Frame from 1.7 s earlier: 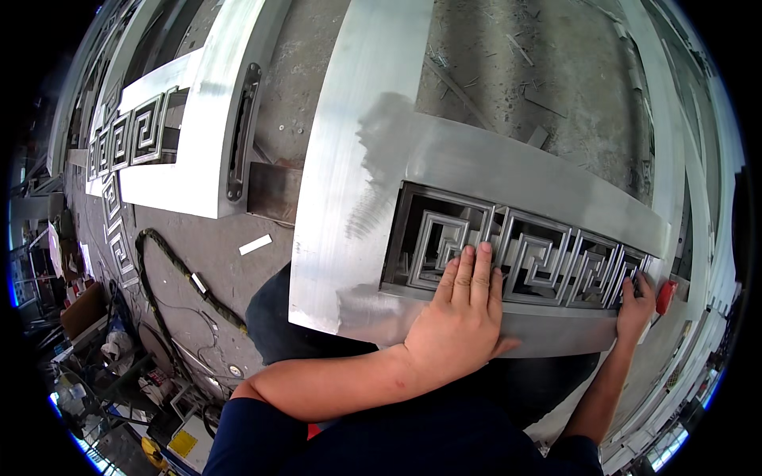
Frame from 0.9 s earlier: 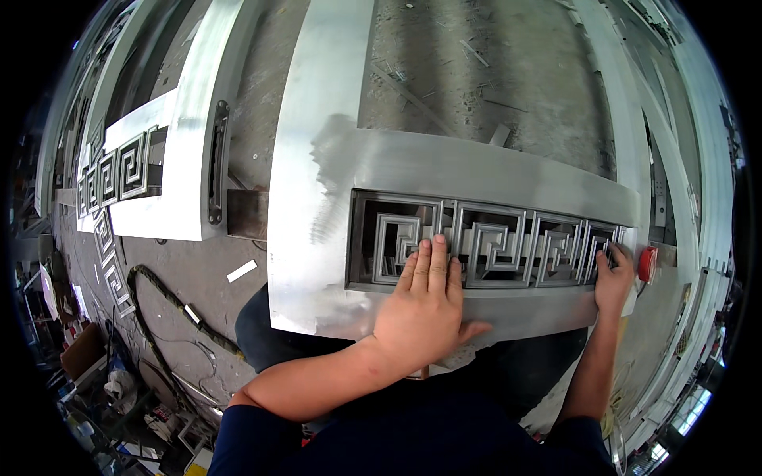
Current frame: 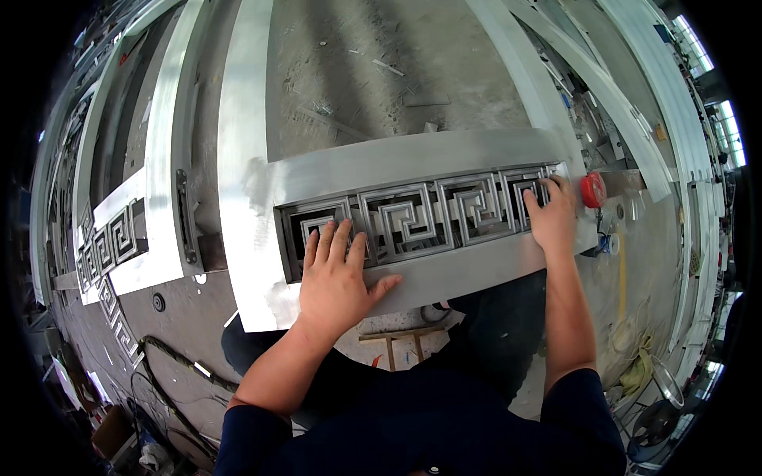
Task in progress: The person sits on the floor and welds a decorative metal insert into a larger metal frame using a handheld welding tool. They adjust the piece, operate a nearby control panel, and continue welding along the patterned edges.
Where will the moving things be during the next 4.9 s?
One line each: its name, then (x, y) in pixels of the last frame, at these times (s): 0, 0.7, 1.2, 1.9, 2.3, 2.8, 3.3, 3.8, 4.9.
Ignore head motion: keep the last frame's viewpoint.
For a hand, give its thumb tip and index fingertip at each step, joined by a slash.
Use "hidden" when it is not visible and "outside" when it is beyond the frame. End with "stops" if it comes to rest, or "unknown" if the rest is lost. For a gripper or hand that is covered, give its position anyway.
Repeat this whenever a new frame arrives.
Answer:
Greek-key patterned metal insert: (431, 215) (433, 204) (431, 201) (430, 208) (432, 206) (434, 206) (432, 205) (433, 203) (431, 196)
left hand: (393, 278)/(358, 235) (371, 249)/(344, 219) (373, 250)/(340, 223) (371, 250)/(336, 230) (365, 249)/(337, 236) (368, 250)/(338, 238) (371, 252)/(341, 232) (374, 242)/(322, 218) unknown
right hand: (530, 193)/(543, 182) (528, 197)/(536, 180) (489, 215)/(496, 182) (497, 215)/(509, 185) (497, 215)/(508, 186) (500, 212)/(511, 186) stops

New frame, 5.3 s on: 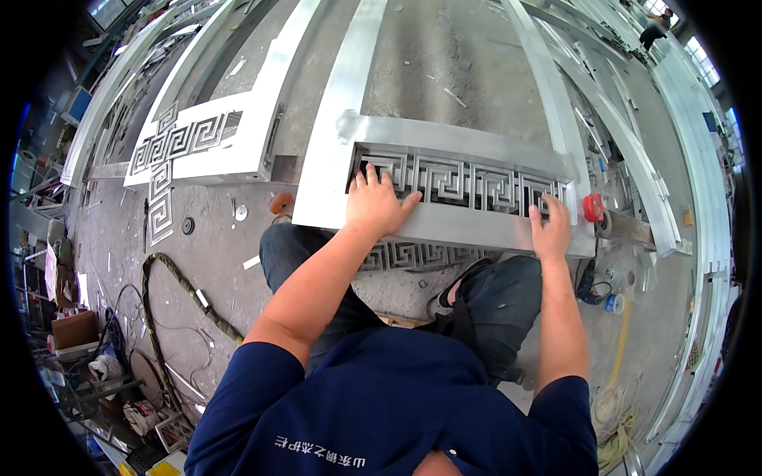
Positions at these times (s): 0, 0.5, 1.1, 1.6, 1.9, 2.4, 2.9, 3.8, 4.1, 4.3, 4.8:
right hand: (531, 209)/(544, 198) (520, 284)/(534, 274) (519, 281)/(530, 270) (517, 280)/(529, 270) unknown

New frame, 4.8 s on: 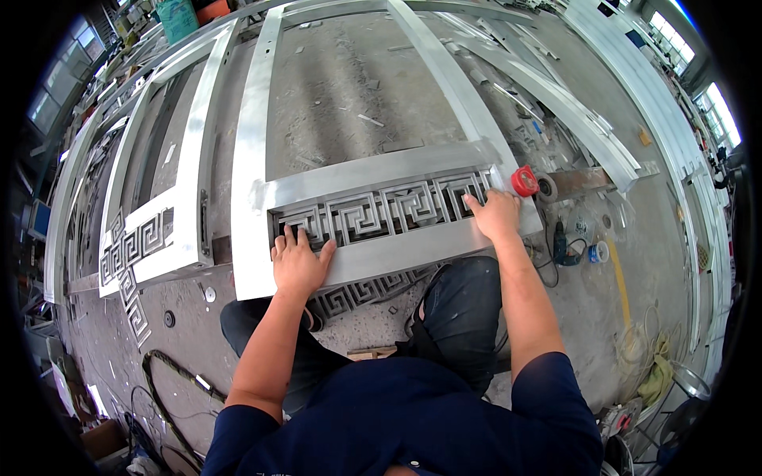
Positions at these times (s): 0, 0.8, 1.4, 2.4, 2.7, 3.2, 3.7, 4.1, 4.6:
left hand: (330, 244)/(298, 231) (331, 242)/(304, 230) (331, 244)/(304, 232) (238, 315)/(219, 308) (258, 328)/(236, 316) (281, 344)/(281, 326) (294, 385)/(292, 372) (274, 403)/(281, 411) outside
right hand: (467, 197)/(487, 200) (464, 203)/(474, 192) (468, 202)/(481, 195) (466, 291)/(483, 262) (462, 303)/(475, 272) (456, 321)/(448, 301) (458, 346)/(444, 330) (417, 309)/(438, 300) (213, 277)/(230, 270)

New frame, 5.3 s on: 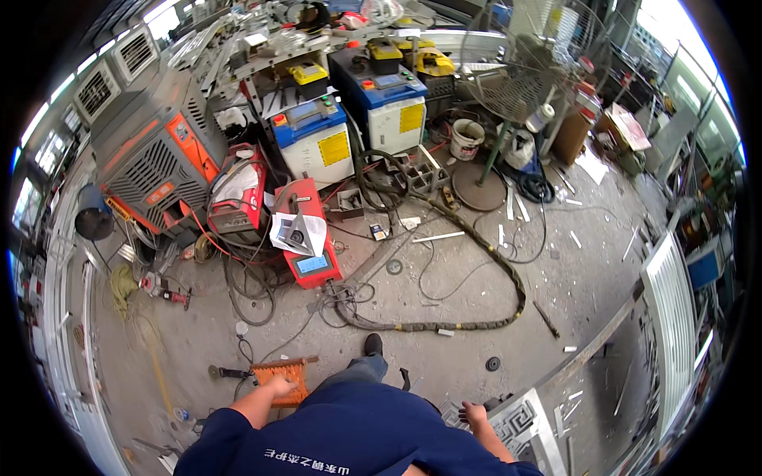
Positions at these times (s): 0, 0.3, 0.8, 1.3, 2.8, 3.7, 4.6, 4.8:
left hand: (298, 385)/(288, 387) (305, 361)/(295, 366) (307, 315)/(300, 325) (327, 298)/(328, 312) (340, 219)/(344, 227) (356, 217)/(359, 228) (356, 222)/(360, 233) (370, 236)/(373, 247)
right hand: (462, 402)/(460, 405) (469, 364)/(468, 366) (478, 319)/(480, 325) (458, 184)/(459, 189) (325, 121)/(319, 116) (309, 128)/(299, 126) (311, 128)/(301, 126) (316, 125)/(307, 122)

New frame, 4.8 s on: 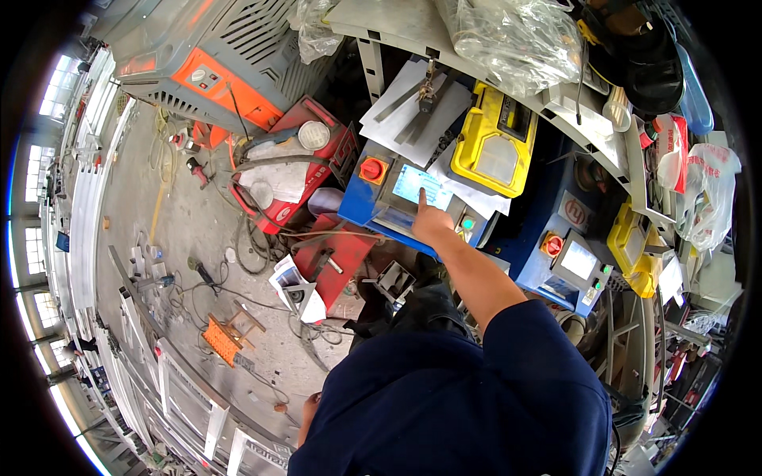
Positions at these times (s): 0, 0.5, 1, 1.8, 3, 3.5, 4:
left hand: (325, 394)/(323, 394) (322, 386)/(321, 385) (321, 389)/(322, 388) (325, 389)/(323, 388) (325, 387)/(322, 386) (326, 385)/(322, 383) (318, 377)/(313, 375)
right hand: (422, 223)/(425, 190) (426, 220)/(430, 187) (421, 227)/(423, 195) (424, 234)/(428, 200) (424, 242)/(438, 211) (427, 251)/(435, 227) (479, 255)/(486, 263)

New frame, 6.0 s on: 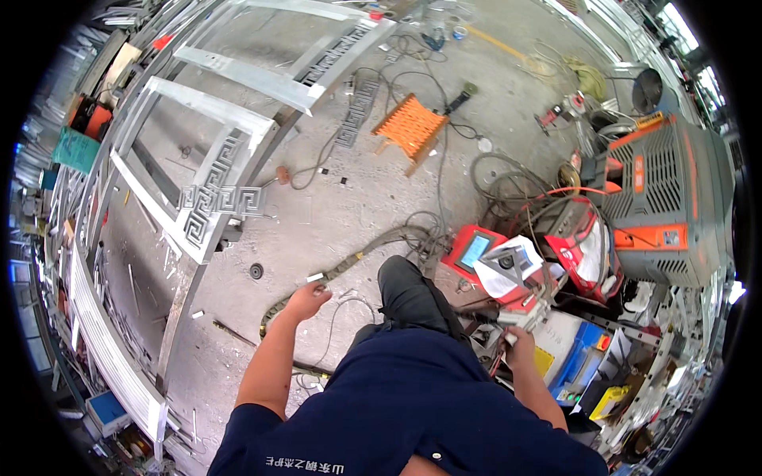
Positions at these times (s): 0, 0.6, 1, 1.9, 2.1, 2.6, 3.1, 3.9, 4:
handheld welding gun with sleeved cable: (517, 324) (459, 173) (478, 154) hidden hidden hidden (196, 76) outside outside
left hand: (329, 295)/(320, 289) (271, 312)/(270, 323) (237, 185)/(237, 196) (377, 193)/(378, 204) (409, 171)/(413, 180) (361, 213)/(364, 227) (253, 73)/(252, 84) (335, 84)/(310, 108) (340, 83)/(316, 105)
right hand: (510, 328)/(507, 329) (453, 170)/(450, 177) (466, 155)/(464, 162) (462, 43)/(464, 48) (457, 32)/(459, 37) (433, 30)/(438, 35) (274, 32)/(273, 51) outside outside

